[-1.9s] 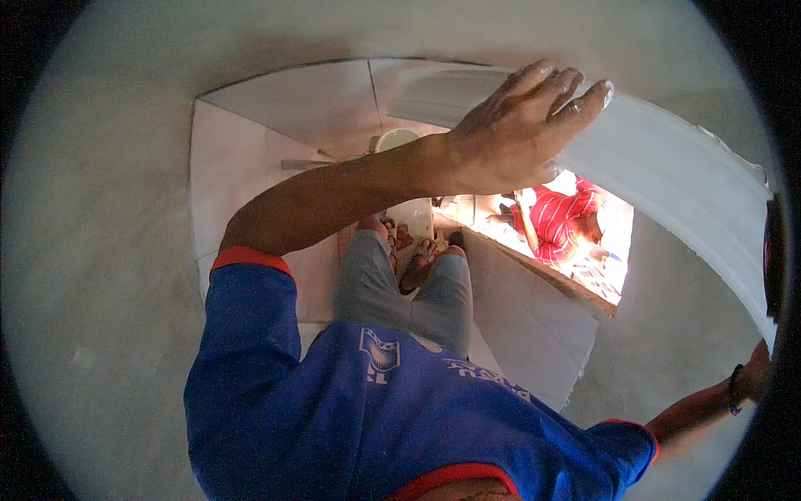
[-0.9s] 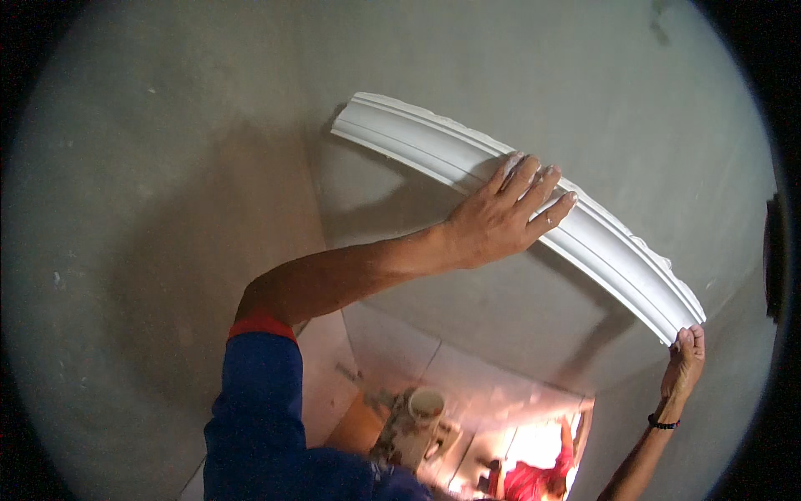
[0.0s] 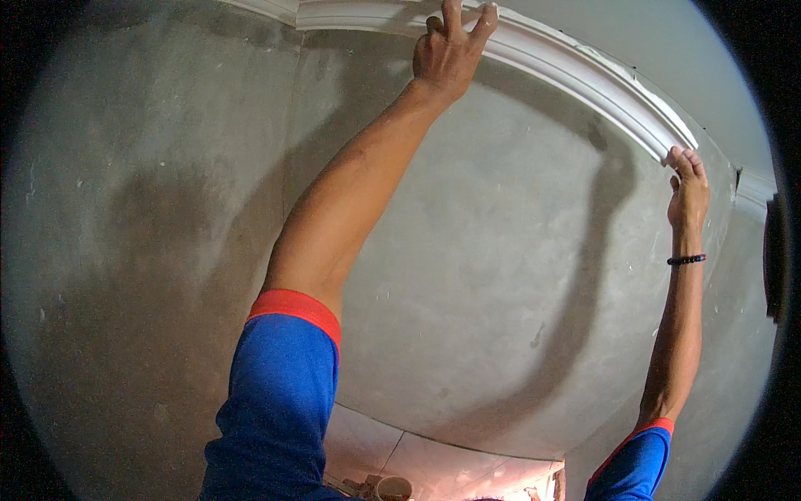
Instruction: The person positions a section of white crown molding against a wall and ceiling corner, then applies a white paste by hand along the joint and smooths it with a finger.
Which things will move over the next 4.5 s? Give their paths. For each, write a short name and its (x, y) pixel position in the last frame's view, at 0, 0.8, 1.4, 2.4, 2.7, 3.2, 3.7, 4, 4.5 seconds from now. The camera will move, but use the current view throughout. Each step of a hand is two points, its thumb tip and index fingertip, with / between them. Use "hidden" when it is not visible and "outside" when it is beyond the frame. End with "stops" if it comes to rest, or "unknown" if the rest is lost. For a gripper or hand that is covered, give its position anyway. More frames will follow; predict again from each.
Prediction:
white crown molding section: (526, 45) (531, 49) (549, 61) (574, 59) stops
left hand: (457, 35)/(484, 2) (457, 61)/(475, 19) (492, 78)/(501, 25) (541, 76)/(547, 39) (548, 76)/(547, 35) (551, 86)/(551, 40) (548, 87)/(545, 40) stops
right hand: (679, 150)/(679, 151) (679, 139)/(682, 133) (684, 124)/(687, 123) (675, 120)/(678, 117) (677, 122)/(679, 119) (678, 126)/(682, 124) stops

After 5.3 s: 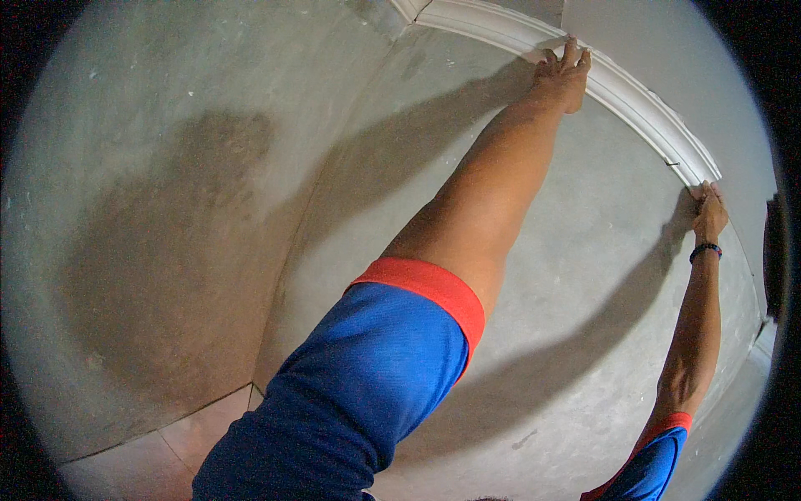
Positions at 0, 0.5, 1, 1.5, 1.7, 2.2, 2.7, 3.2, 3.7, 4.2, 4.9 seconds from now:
white crown molding section: (603, 83) (600, 76) (608, 83) (605, 78) (606, 81) (594, 68) (600, 76) stops
left hand: (569, 93)/(584, 52) (527, 64)/(512, 20) (492, 41)/(474, 4) (480, 38)/(469, 5) (483, 38)/(472, 8) (473, 34)/(459, 5) (478, 35)/(460, 11) (468, 30)/(457, 5) (483, 37)/(458, 3) (474, 27)/(459, 2) (473, 29)/(458, 4)

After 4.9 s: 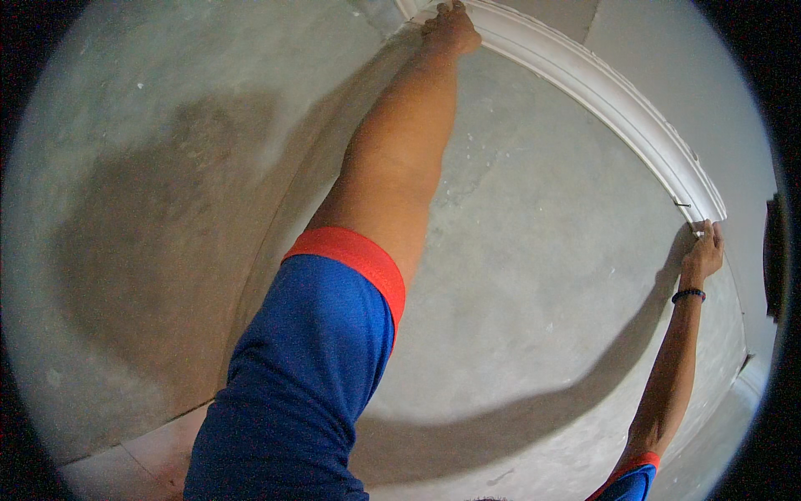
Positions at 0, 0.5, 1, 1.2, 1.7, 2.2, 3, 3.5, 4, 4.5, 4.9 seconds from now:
white crown molding section: (606, 94) (606, 96) (608, 95) (606, 97) (592, 101) (591, 101) (593, 98) (588, 97) (588, 94) (587, 90) (584, 87)
left hand: (463, 29)/(450, 0) (464, 34)/(452, 4) (470, 34)/(455, 1) (467, 34)/(452, 1) (452, 35)/(421, 2) (458, 38)/outside (460, 41)/outside (451, 44)/(416, 2) (455, 39)/(427, 2) (465, 45)/(419, 1) (468, 48)/(425, 2)
right hand: (706, 221)/(713, 222) (706, 220)/(714, 224) (708, 222)/(712, 224) (705, 220)/(709, 222) (685, 196)/(699, 210) (684, 190)/(700, 203) (683, 179)/(693, 200) (647, 166)/(671, 149) (619, 143)/(643, 125) (585, 119)/(596, 92) (585, 119)/(598, 90)

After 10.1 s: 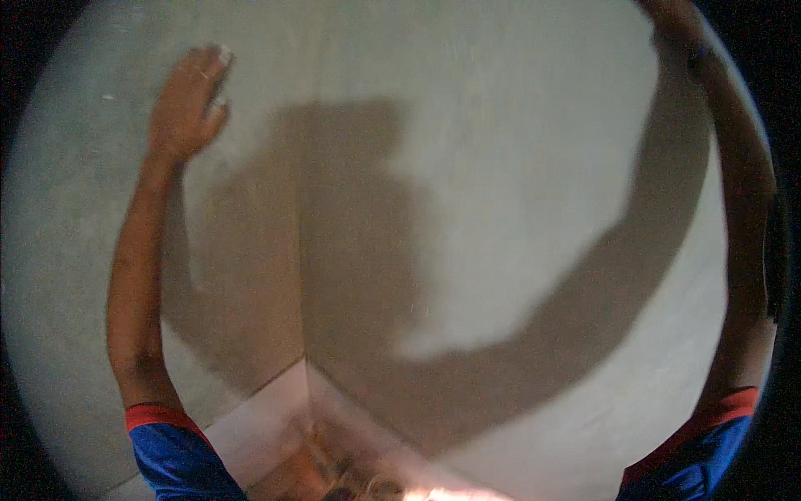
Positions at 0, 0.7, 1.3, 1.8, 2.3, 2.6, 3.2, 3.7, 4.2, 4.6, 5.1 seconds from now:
left hand: (216, 98)/(220, 54) outside outside outside outside outside outside outside outside outside outside

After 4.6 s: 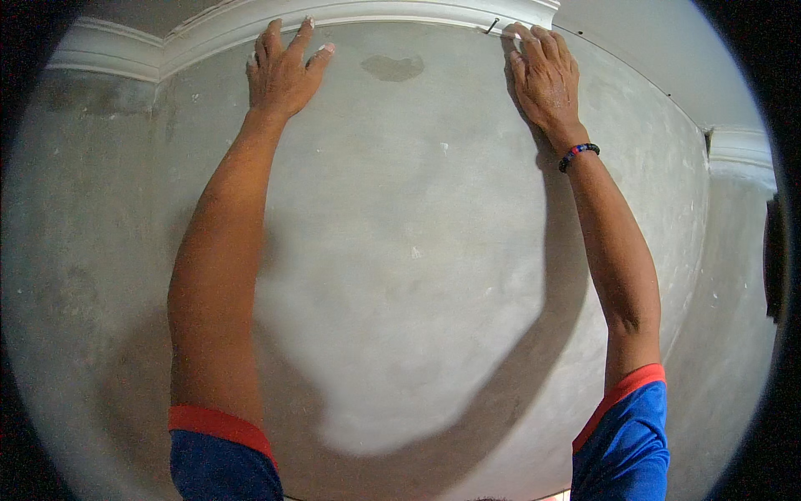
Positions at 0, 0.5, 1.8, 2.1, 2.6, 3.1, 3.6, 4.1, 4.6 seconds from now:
right hand: (516, 54)/(515, 30) (512, 55)/(515, 27) outside/(435, 3) outside (316, 0)/outside (204, 76)/(198, 49) (161, 98)/(174, 61) (161, 98)/(178, 63) (152, 113)/(157, 80)

